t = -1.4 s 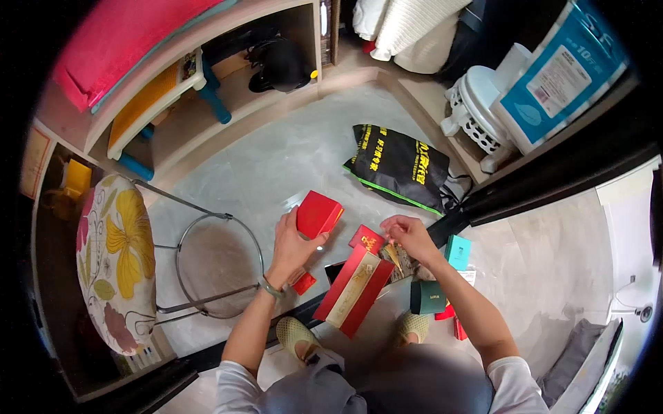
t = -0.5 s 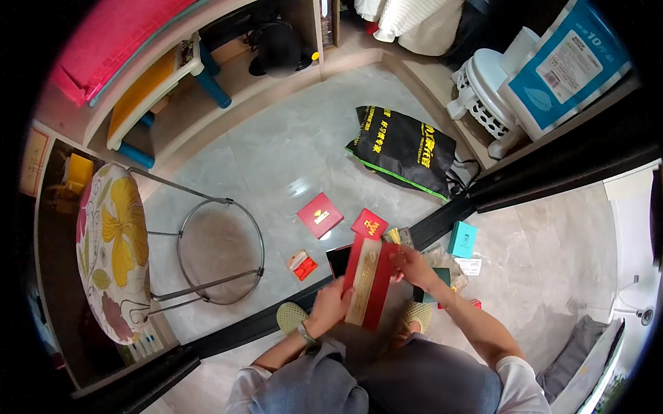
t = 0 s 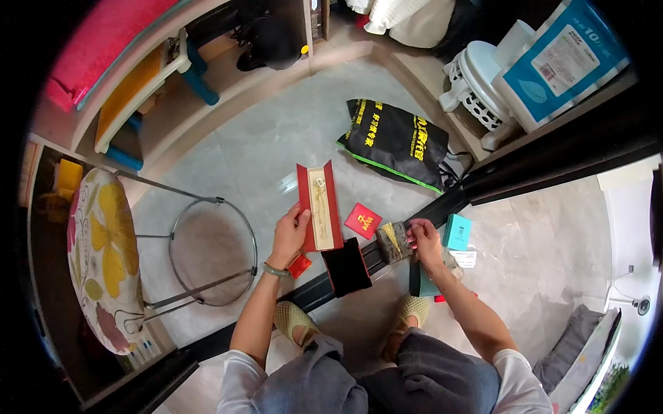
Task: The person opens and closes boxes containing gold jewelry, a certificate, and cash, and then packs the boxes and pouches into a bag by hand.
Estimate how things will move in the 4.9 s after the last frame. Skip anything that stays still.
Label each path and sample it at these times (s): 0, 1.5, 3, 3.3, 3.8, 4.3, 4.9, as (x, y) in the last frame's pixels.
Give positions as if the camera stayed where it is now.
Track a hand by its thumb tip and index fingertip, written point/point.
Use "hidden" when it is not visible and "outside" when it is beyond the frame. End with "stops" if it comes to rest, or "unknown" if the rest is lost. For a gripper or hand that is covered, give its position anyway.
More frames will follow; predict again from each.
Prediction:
small red-orange silk pouch: (298, 266) (383, 246) (381, 252) (372, 254) (373, 257) (382, 272) (386, 271)
left hand: (307, 211)/(303, 208) (369, 260)/(364, 254) (367, 258)/(364, 250) (353, 254)/(352, 248) (347, 246)/(354, 236) (366, 262)/(367, 251) (369, 266)/(376, 253)
right hand: (415, 226)/(410, 223) (370, 277)/(384, 261) (383, 263)/(386, 259) (391, 244)/(392, 239) (379, 259)/(370, 247) (382, 259)/(371, 259) (390, 255)/(376, 258)

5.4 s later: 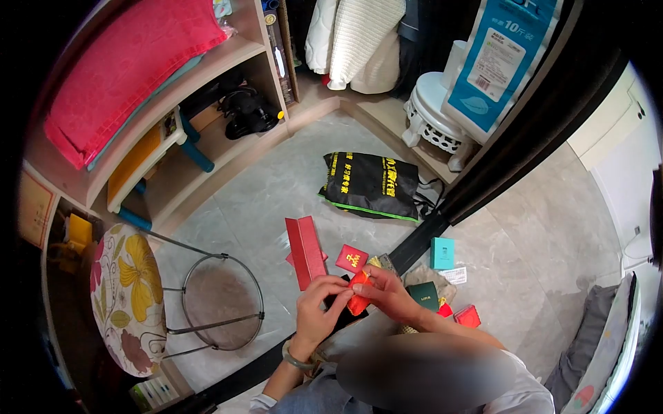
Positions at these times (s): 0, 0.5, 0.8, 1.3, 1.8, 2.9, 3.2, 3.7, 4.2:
long red necklace box: (306, 252) (306, 252) (306, 252) (306, 252) (306, 252) (331, 256) (352, 272) (378, 286) (378, 295)
small red-orange silk pouch: (358, 293) (355, 302) (350, 301) (352, 305) (346, 303) (321, 282) (327, 292) (371, 285) (381, 290)
left hand: (348, 295)/(346, 283) (357, 303)/(357, 293) (348, 300)/(349, 293) (347, 303)/(347, 296) (345, 306)/(345, 294) (322, 288)/(317, 284) (326, 296)/(324, 294) (369, 286)/(365, 274) (377, 289)/(368, 285)
right hand: (358, 287)/(352, 277) (360, 300)/(363, 288) (356, 299)/(354, 284) (358, 306)/(354, 301) (357, 305)/(352, 302) (346, 231)/(349, 219) (372, 240)/(383, 234) (401, 264)/(390, 259) (402, 272)/(391, 266)

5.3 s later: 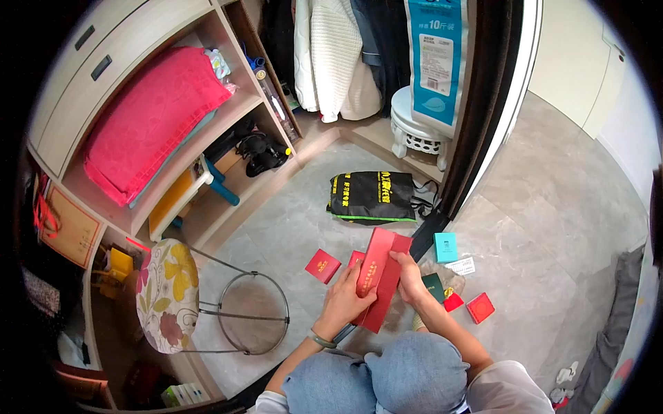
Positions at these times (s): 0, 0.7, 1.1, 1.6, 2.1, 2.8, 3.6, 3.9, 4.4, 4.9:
long red necklace box: (378, 279) (383, 278) (389, 276) (386, 277) (375, 265) (378, 260) (373, 260) (383, 264) (380, 267) (373, 274)
left hand: (376, 291)/(356, 256) (369, 311)/(364, 260) (365, 321)/(371, 270) (363, 325)/(365, 280) (336, 281)/(343, 288) (338, 281)/(343, 293) (341, 283)/(348, 283) (359, 295)/(365, 272) (369, 322)/(375, 286) (368, 315)/(361, 273)
right hand: (393, 252)/(384, 247) (395, 254)/(400, 235) (410, 248)/(410, 235) (407, 249)/(408, 235) (424, 235)/(404, 230) (433, 237)/(389, 233) (392, 250)/(389, 239) (388, 255)/(390, 245) (394, 251)/(389, 243) (378, 269)/(378, 258)

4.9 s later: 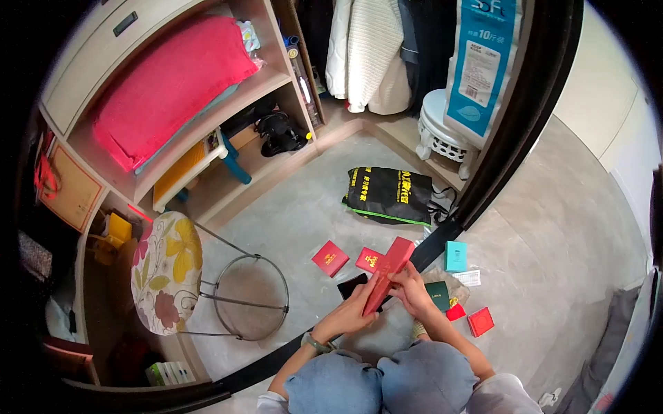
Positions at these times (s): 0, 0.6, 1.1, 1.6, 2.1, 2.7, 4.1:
long red necklace box: (387, 275) (333, 254) stops
wooden box with red patterned lid and black base: (354, 290) (354, 290) (358, 288) (366, 278) (406, 272) (400, 278) (388, 271)
white certificate card: hidden hidden hidden hidden hidden (398, 278) (383, 269)
left hand: (377, 317)/(376, 274) (328, 279)/(322, 262) (364, 299)/(345, 289) (373, 300)/(355, 281) (400, 313)/(390, 245) (393, 297)/(371, 249) (376, 289)/(355, 245)
right hand: (393, 271)/(393, 260) (388, 286)/(385, 279) (370, 299)/(368, 295) (373, 282)/(380, 274) (424, 261)/(395, 258) (412, 270)/(383, 268) (382, 288)/(397, 248)

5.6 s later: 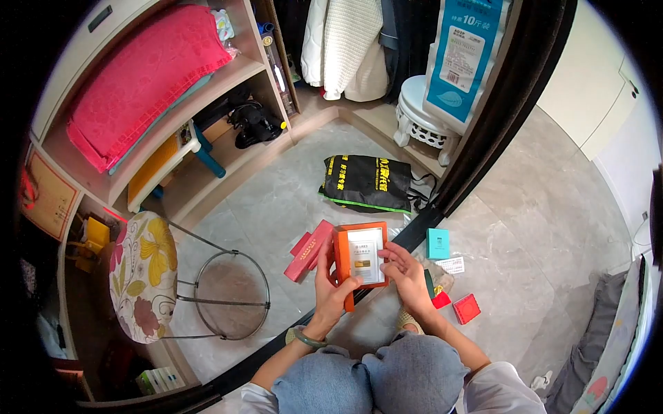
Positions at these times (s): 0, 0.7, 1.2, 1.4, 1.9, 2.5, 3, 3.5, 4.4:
wooden box with red patterned lid and black base: (362, 258) (361, 258) (362, 258) (361, 257) (373, 266) (366, 272) (378, 281) (448, 248) (423, 267)
white certificate card: (365, 257) (416, 242) (421, 246) (412, 248) (377, 263) (377, 274) hidden hidden hidden
left hand: (360, 279)/(331, 237) (352, 278)/(331, 240) (354, 279)/(333, 240) (358, 280)/(332, 239) (367, 285)/(347, 241) (379, 280)/(349, 246) (378, 300)/(362, 262) (357, 264)/(359, 247) (367, 235)/(384, 229)
right hand: (381, 267)/(385, 246) (431, 245)/(427, 249) (435, 246)/(431, 245) (427, 248)/(425, 246) (383, 265)/(393, 252) (388, 263)/(373, 258) (385, 274)/(381, 265) (465, 234)/(455, 238) (443, 260)/(431, 265)

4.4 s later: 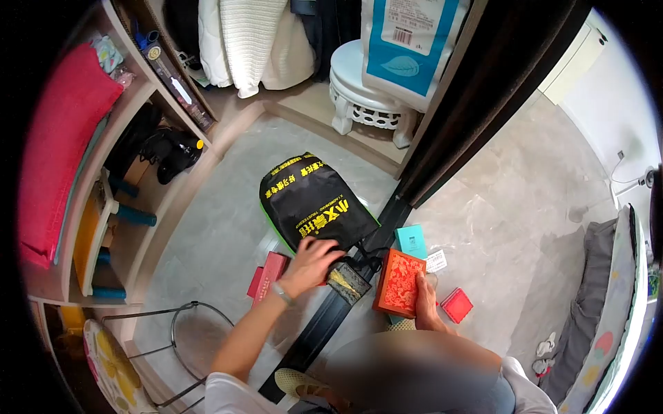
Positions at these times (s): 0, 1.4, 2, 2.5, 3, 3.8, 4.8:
wooden box with red patterned lid and black base: (400, 283) (375, 285) hidden hidden hidden hidden hidden
black tote bag with yellow lettering: (314, 205) (318, 261) (383, 262) (371, 244) (380, 258) (390, 265) (424, 267)
left hand: (325, 264)/(343, 253) (427, 343)/(441, 328) (439, 366)/(459, 349) (376, 308)/(371, 291) (364, 316)/(366, 303) (400, 338)/(417, 331) (426, 251)/(431, 247)
right hand: (422, 273)/(409, 275) (374, 255)/(364, 263) (372, 263)/(361, 262) (381, 254)/(373, 252) (405, 253)/(396, 251) (476, 292)/(483, 285) (447, 315)/(467, 293)

